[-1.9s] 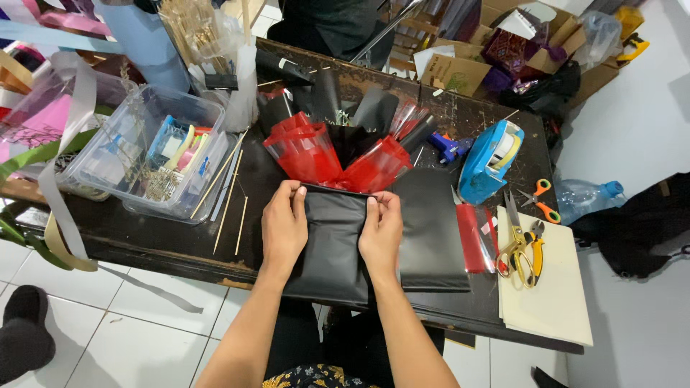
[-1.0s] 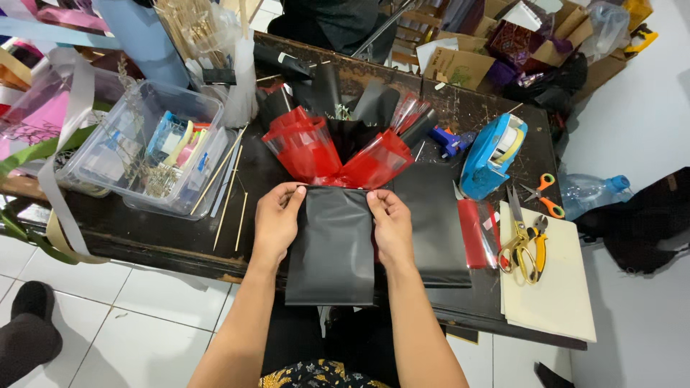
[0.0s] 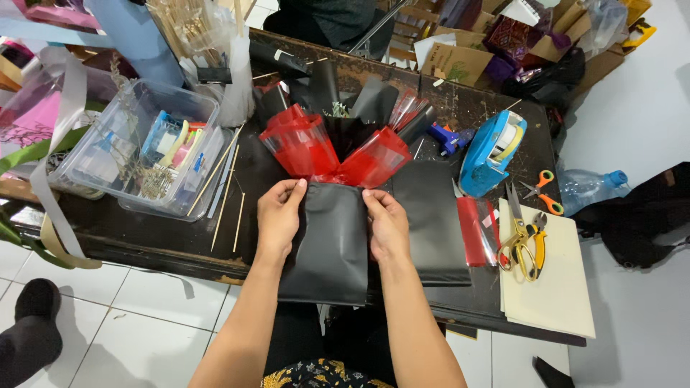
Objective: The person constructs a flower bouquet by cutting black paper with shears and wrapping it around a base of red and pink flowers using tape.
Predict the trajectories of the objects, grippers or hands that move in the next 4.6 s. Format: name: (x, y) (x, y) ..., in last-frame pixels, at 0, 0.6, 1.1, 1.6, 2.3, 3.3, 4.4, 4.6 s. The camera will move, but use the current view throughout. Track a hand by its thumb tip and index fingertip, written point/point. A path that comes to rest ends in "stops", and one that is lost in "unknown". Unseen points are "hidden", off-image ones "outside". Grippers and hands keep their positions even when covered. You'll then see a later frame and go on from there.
red and black wrapped flower bouquet: (337, 140) (338, 148) (336, 150) (338, 147) (336, 144) (342, 143) (345, 152) (345, 152)
folded black wrapping paper sheet: (328, 242) (335, 253) (328, 253) (324, 247) (321, 242) (322, 241) (321, 257) (323, 255)
left hand: (306, 185)/(307, 188) (311, 191)/(310, 193) (304, 197)/(304, 200) (303, 193)/(305, 194) (303, 190)/(301, 194) (323, 187)/(310, 200) (361, 207)/(308, 190) (356, 206)/(309, 196)
right hand: (366, 199)/(366, 199) (366, 199)/(365, 201) (363, 205)/(362, 209) (360, 199)/(360, 205) (361, 198)/(360, 203) (358, 198)/(357, 202) (361, 232)/(357, 230) (343, 290)/(342, 298)

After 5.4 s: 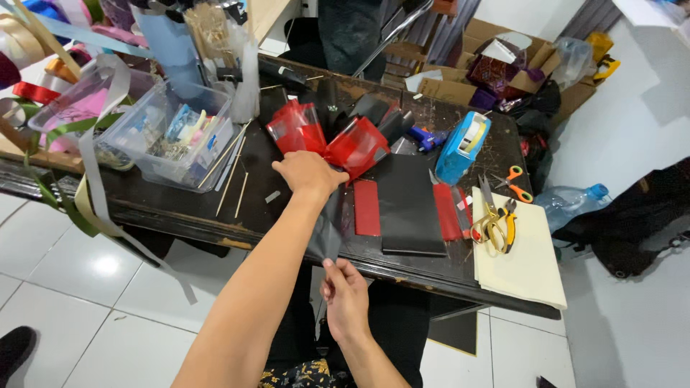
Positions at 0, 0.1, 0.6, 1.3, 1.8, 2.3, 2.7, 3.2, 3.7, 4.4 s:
folded black wrapping paper sheet: (327, 228) (324, 227) (321, 228) (320, 221) (318, 222) (319, 221) (321, 223) (320, 221) (316, 222) (316, 215)
left hand: (348, 180)/(306, 174) (349, 180)/(307, 172) (351, 183)/(306, 168) (352, 185)/(307, 168) (350, 186)/(306, 168) (348, 188)/(306, 172) (347, 187)/(307, 172) (348, 187)/(307, 173) (352, 186)/(309, 172) (309, 167)/(306, 177)
right hand: (328, 267)/(333, 279) (334, 271)/(336, 280) (487, 151)/(489, 158) (466, 150)/(475, 160) (476, 169)/(476, 171) (357, 192)/(353, 196) (350, 187)/(346, 191) (350, 186)/(348, 191) (349, 187)/(350, 192) (352, 184)/(349, 185)

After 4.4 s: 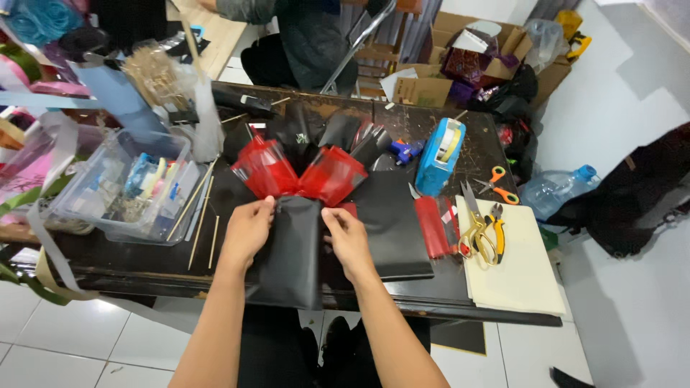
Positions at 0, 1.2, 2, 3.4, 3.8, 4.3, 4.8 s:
red and black wrapped flower bouquet: (302, 157) (292, 166) (288, 180) (292, 159) (297, 159) (291, 159) (287, 164)
folded black wrapping paper sheet: (290, 252) (331, 279) (332, 290) (332, 275) (335, 277) (334, 270) (323, 269)
left hand: (276, 203)/(276, 212) (290, 222)/(316, 229) (290, 241)/(305, 232) (309, 223)/(305, 236) (313, 221)/(307, 233) (314, 222)/(297, 226) (296, 233)/(302, 228)
right hand: (323, 216)/(322, 215) (344, 238)/(343, 220) (444, 159)/(460, 165) (323, 236)/(313, 224) (326, 229)/(322, 223) (320, 222)/(335, 225) (320, 223)/(323, 223)

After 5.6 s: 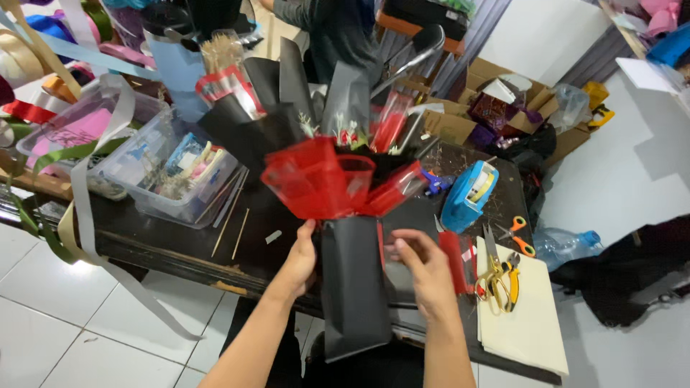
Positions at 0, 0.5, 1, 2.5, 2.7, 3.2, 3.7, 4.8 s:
red and black wrapped flower bouquet: (329, 162) (371, 179) (344, 140) (362, 135) (365, 136) (363, 138) (352, 154) (358, 166)
folded black wrapping paper sheet: (354, 286) (362, 283) (377, 234) (384, 243) (381, 247) (372, 253) (356, 257) (350, 235)
black wrapping paper sheet: (408, 223) (408, 223) (408, 223) (408, 223) (408, 223) (408, 223) (408, 223) (487, 218)
left hand: (310, 226)/(335, 231) (348, 247)/(351, 230) (348, 193)/(344, 193) (364, 191)/(360, 188) (365, 191)/(359, 188) (362, 194)/(356, 191) (338, 204)/(338, 208) (337, 213)/(311, 210)
right hand: (395, 247)/(391, 242) (375, 262)/(379, 241) (409, 296)/(402, 284) (411, 292)/(410, 297) (416, 297)/(408, 305) (363, 305)/(362, 326) (445, 294)/(437, 299) (478, 290)/(481, 287)

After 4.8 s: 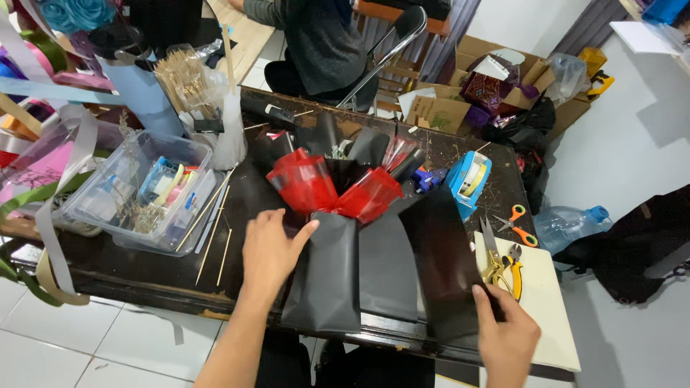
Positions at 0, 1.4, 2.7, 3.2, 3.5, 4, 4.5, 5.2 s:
red and black wrapped flower bouquet: (339, 175) (339, 175) (339, 175) (339, 175) (339, 175) (334, 188) (328, 182) (328, 182)
folded black wrapping paper sheet: (326, 273) (326, 273) (326, 273) (326, 273) (326, 273) (350, 286) (360, 301) (360, 301)
black wrapping paper sheet: (447, 264) (387, 274) (346, 264) (329, 267) (274, 252) (319, 288) (329, 271) (320, 273)
left hand: (320, 230)/(294, 228) (392, 278)/(366, 300) (363, 285)/(350, 226) (332, 243)/(340, 236) (280, 213)/(288, 204) (326, 243)/(331, 238) (330, 233)/(330, 222) (332, 241)/(327, 236)
right hand: (477, 296)/(481, 291) (421, 288)/(433, 258) (370, 296)/(369, 282) (352, 314)/(367, 324) (356, 326)/(356, 340) (375, 255)/(379, 245) (340, 241)/(345, 240) (341, 242)/(347, 241)

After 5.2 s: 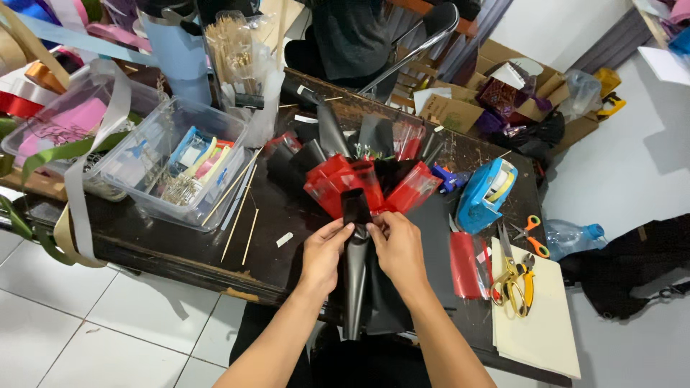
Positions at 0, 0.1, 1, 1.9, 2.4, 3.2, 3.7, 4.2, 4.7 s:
left hand: (359, 230)/(352, 224) (358, 230)/(350, 225) (354, 233)/(345, 228) (355, 232)/(344, 225) (354, 229)/(346, 222) (351, 227)/(343, 223) (352, 225)/(347, 223) (356, 222)/(351, 223) (372, 221)/(356, 223)

